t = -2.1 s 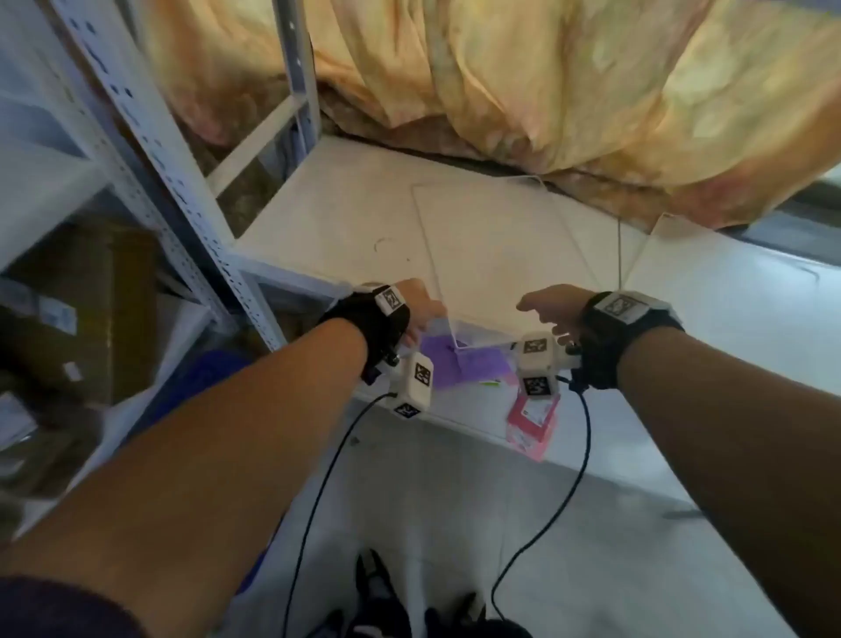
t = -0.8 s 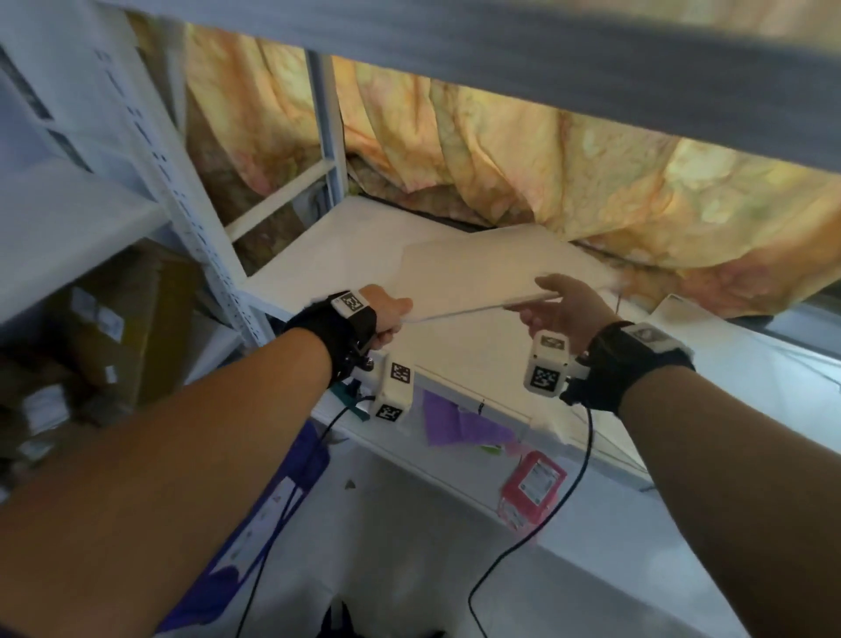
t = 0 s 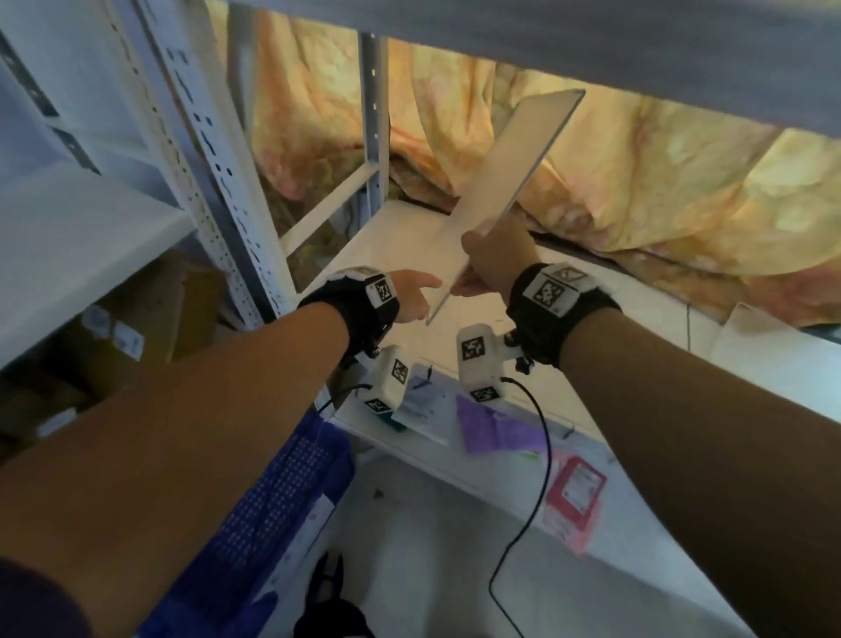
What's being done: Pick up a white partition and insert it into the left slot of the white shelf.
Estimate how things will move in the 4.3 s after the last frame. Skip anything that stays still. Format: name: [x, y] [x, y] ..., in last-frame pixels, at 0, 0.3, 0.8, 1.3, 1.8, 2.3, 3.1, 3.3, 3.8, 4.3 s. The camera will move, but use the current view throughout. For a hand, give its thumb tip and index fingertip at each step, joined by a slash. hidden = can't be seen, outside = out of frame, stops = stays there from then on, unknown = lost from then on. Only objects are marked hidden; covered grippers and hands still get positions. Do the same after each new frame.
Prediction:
white translucent partition panel: [506, 191] [467, 201] [467, 214] [451, 216] [460, 214] [474, 216] stops
left hand: [423, 311]/[438, 283] [385, 316]/[420, 293] [391, 366]/[412, 318] [400, 353]/[408, 337] [413, 346]/[414, 328] [406, 352]/[416, 322] [404, 352]/[418, 324] [406, 352]/[422, 312] stops
right hand: [468, 242]/[472, 247] [411, 290]/[411, 311] [414, 301]/[426, 295] [408, 299]/[408, 307] [394, 308]/[410, 308] [398, 325]/[411, 319] [405, 308]/[405, 319] [404, 308]/[405, 331] [406, 318]/[409, 336] [404, 326]/[417, 336]

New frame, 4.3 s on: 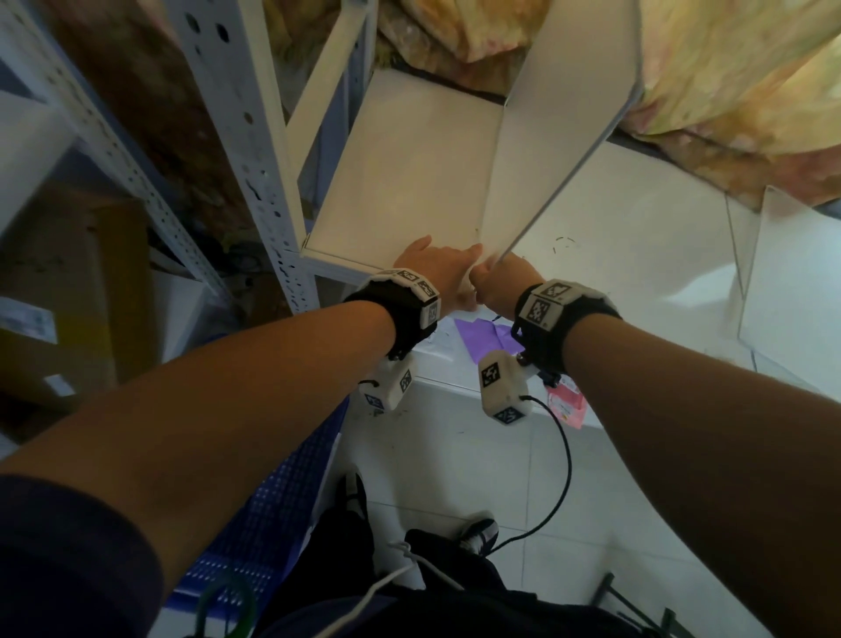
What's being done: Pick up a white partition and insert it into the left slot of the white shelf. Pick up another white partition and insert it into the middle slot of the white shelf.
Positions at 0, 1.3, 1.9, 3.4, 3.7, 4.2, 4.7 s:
white translucent partition panel: [566, 105] [558, 109] [547, 150] stops
white translucent partition panel: [798, 289] [798, 289] [798, 289] [798, 289] [798, 289] outside outside
left hand: [478, 298]/[480, 242] [478, 293]/[478, 247] [445, 294]/[431, 324] [733, 326]/[710, 330] [788, 325]/[753, 325] [830, 310]/[800, 326] [723, 342]/[718, 315]
right hand: [480, 269]/[486, 275] [471, 278]/[479, 274] [509, 305]/[510, 308] [809, 353]/[794, 355] outside outside outside/[812, 331]

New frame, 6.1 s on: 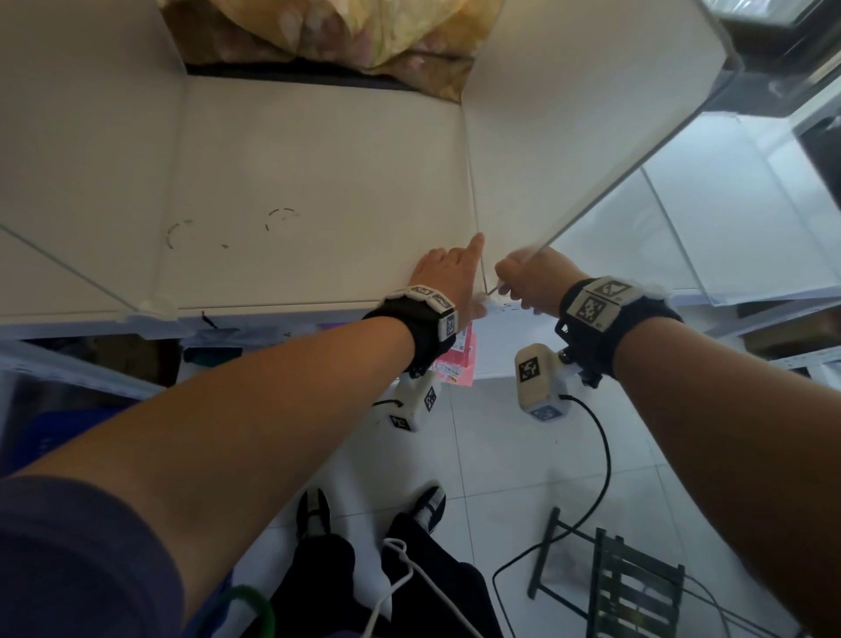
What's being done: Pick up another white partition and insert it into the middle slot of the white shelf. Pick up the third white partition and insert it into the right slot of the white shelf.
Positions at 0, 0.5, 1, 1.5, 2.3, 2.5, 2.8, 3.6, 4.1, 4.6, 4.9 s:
white translucent partition panel: [578, 118] [581, 109] [574, 110] [555, 93] [556, 107] [551, 107] [554, 122] [546, 129] stops
left hand: [484, 306]/[476, 237] [485, 307]/[482, 234] [484, 309]/[480, 238] [487, 309]/[480, 240] [490, 305]/[477, 244] [490, 307]/[478, 244] [489, 306]/[476, 242] [535, 320]/[511, 316] [720, 315]/[692, 319] [691, 268]/[691, 269] [716, 269]/[723, 262]
right hand: [509, 271]/[507, 288] [503, 266]/[509, 290] [502, 272]/[501, 291] [494, 279]/[500, 299] [497, 282]/[499, 260] [484, 276]/[492, 292] [503, 273]/[504, 270] [574, 307]/[565, 296] [761, 355]/[735, 346] [779, 317]/[762, 321] [766, 302]/[755, 305]

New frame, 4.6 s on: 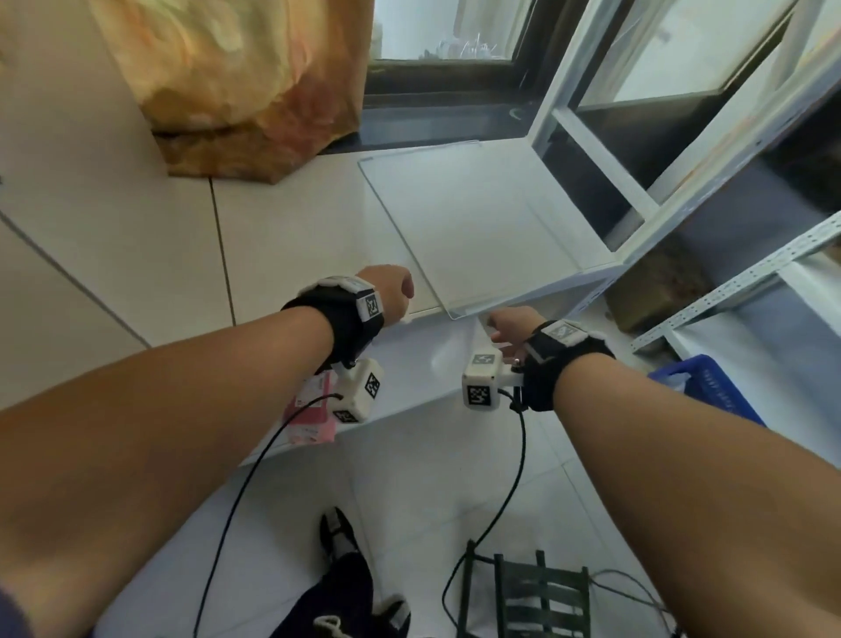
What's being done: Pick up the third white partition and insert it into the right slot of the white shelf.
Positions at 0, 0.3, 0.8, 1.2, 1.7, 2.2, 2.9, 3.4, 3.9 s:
white translucent partition panel: [467, 224] [467, 224] [467, 221] [449, 155] [391, 137] [395, 151] [402, 151] [399, 164] [393, 162]
left hand: [398, 293]/[409, 293] [433, 287]/[448, 278] [415, 287]/[448, 274] [347, 291]/[397, 255] [373, 326]/[373, 257] [398, 328]/[379, 280] stops
right hand: [492, 321]/[495, 325] [493, 306]/[493, 310] [489, 285]/[481, 296] [439, 248]/[444, 256] [393, 257]/[393, 269] [397, 270]/[400, 287] [408, 287]/[407, 285] [407, 295]/[403, 291] [403, 301]/[403, 302]

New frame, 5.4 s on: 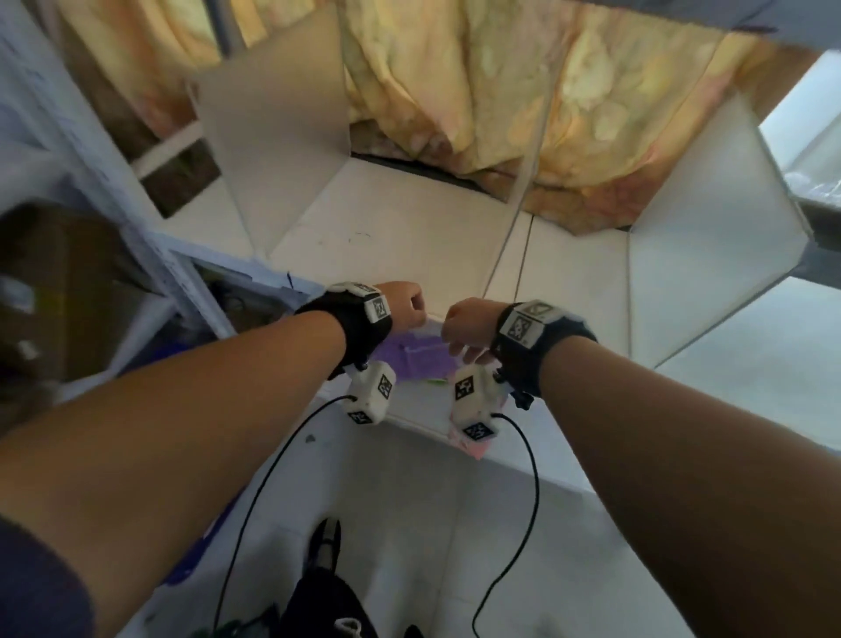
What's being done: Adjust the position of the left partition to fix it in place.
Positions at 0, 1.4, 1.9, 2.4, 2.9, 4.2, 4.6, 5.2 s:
white translucent partition panel: [276, 132] [257, 147] [266, 147] [278, 149] [281, 149] [282, 180] stops
white translucent partition panel: [528, 168] [528, 168] [528, 168] [528, 168] [528, 168] [528, 168] [528, 168] [511, 200]
left hand: [425, 318]/[419, 313] [257, 246]/[270, 274] [265, 252]/[279, 280] [271, 253]/[284, 281] [271, 254]/[286, 283] [400, 301]/[397, 332] [446, 311]/[447, 351] [468, 314]/[479, 349]
right hand: [446, 336]/[441, 332] [266, 251]/[300, 265] [274, 258]/[304, 263] [282, 259]/[309, 268] [285, 260]/[310, 267] [459, 352]/[459, 361] [479, 312]/[499, 324] [475, 324]/[499, 331]

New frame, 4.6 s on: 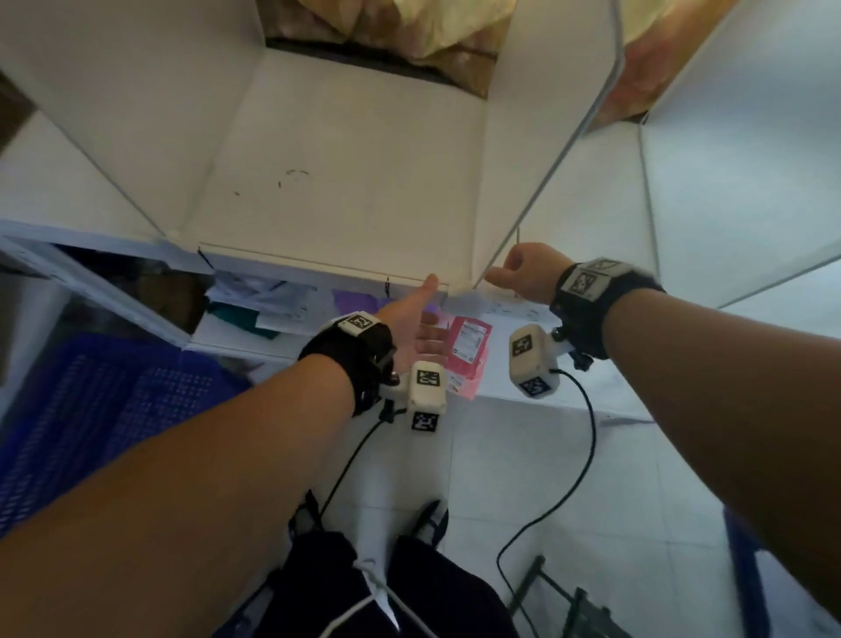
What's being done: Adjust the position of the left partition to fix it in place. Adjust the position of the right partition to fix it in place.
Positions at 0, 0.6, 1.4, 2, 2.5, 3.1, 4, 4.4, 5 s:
white translucent partition panel: [541, 112] [538, 101] [534, 94] [490, 81] [473, 77] [466, 74] [448, 110] [492, 92] [492, 92]
left hand: [441, 278]/[445, 325] [470, 277]/[483, 314] [470, 285]/[471, 306] [430, 278]/[440, 301] [414, 276]/[424, 298] [410, 275]/[418, 297] [427, 277]/[439, 307] [486, 297]/[485, 316] [607, 318]/[599, 344]
right hand: [483, 272]/[508, 281] [478, 286]/[507, 288] [473, 282]/[500, 281] [436, 276]/[465, 272] [423, 273]/[454, 269] [418, 271]/[450, 273] [439, 256]/[452, 267] [515, 318]/[520, 325] [653, 382]/[655, 383]

